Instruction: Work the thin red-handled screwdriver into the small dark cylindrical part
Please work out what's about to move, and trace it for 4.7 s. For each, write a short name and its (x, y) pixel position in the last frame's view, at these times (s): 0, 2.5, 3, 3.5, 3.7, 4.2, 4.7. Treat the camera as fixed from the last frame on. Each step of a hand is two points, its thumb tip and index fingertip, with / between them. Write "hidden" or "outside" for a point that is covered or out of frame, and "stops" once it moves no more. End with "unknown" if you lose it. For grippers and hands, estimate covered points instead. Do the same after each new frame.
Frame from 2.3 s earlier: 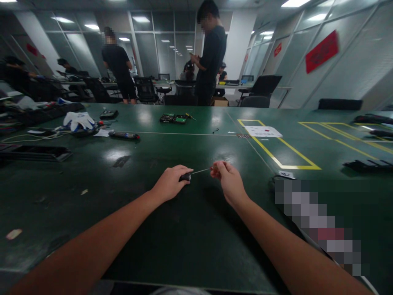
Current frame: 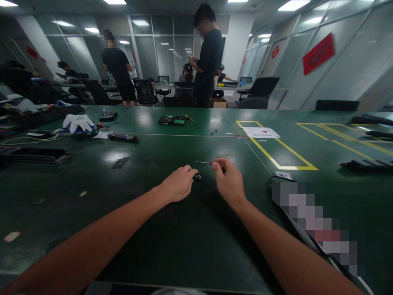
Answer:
thin red-handled screwdriver: (210, 163) (207, 166) (207, 169) (205, 173) (203, 173) (207, 171) (204, 169)
small dark cylindrical part: hidden hidden hidden (43, 167) (93, 161) (182, 171) (182, 174)
right hand: (215, 163)/(213, 162) (210, 164)/(210, 163) (207, 165)/(208, 164) (206, 164)/(206, 168) (204, 167)/(206, 170) (208, 165)/(207, 170) (209, 164)/(207, 165)

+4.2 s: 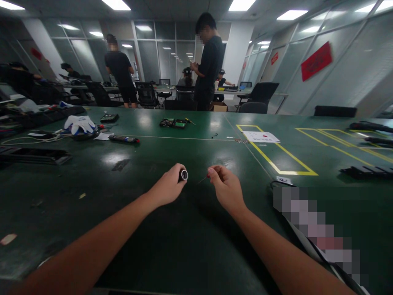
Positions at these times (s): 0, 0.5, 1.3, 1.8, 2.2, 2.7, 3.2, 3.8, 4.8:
small dark cylindrical part: (183, 175) (183, 178) (183, 178) (188, 177) (185, 183) (185, 179) (183, 179) (183, 181) (183, 177)
left hand: (184, 179)/(185, 173) (188, 184)/(189, 175) (186, 183)/(188, 173) (190, 184)/(194, 172) (189, 188)/(192, 177) (189, 185)/(192, 173) (187, 184)/(190, 173) stops
right hand: (209, 168)/(207, 174) (210, 168)/(208, 169) (208, 172)/(203, 175) (218, 164)/(214, 170) (215, 165)/(212, 170) (214, 166)/(210, 169) (211, 167)/(206, 171) (217, 165)/(215, 171) (211, 168)/(206, 170)

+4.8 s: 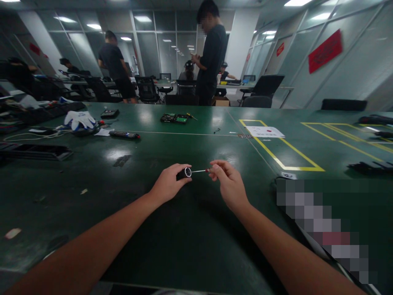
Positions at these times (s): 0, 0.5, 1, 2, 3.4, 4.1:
small dark cylindrical part: (185, 173) (186, 176) (187, 174) (185, 174) (191, 178) (178, 168)
left hand: (189, 179)/(192, 166) (189, 181)/(194, 169) (190, 181)/(194, 169) (189, 179)/(193, 166) (188, 180)/(195, 173) (182, 170)/(185, 170)
right hand: (213, 163)/(209, 166) (219, 161)/(218, 167) (216, 161)/(212, 166) (220, 161)/(217, 167) stops

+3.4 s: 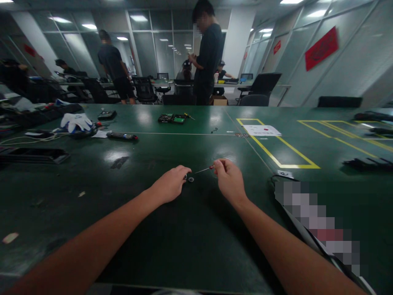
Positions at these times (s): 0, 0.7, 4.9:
small dark cylindrical part: (189, 179) (176, 169) hidden
left hand: (185, 180)/(192, 173) (179, 171)/(182, 170) (68, 164)/(69, 156)

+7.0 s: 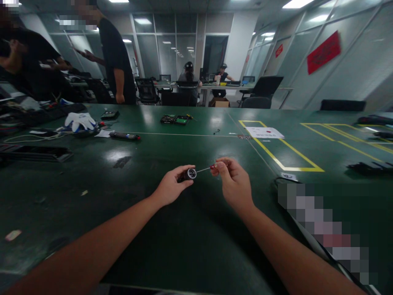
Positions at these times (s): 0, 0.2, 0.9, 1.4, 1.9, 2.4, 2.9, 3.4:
small dark cylindrical part: (189, 174) (189, 174) (190, 174) (190, 175) (188, 177) (186, 174) (188, 169) (181, 163)
left hand: (193, 182)/(195, 167) (192, 181)/(194, 166) (192, 179)/(198, 165) (192, 181)/(198, 167) (189, 180)/(197, 169) (189, 179)/(193, 167) (187, 174)/(191, 165) (185, 166)/(187, 166)

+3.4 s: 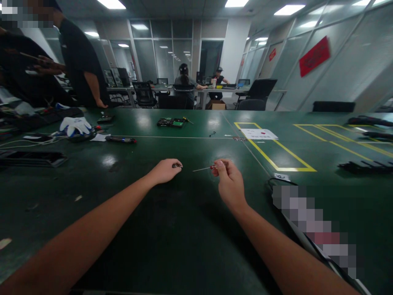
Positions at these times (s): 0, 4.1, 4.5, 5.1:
small dark cylindrical part: hidden hidden (138, 160) (181, 178)
right hand: (219, 160)/(214, 164) (212, 162)/(209, 166) stops

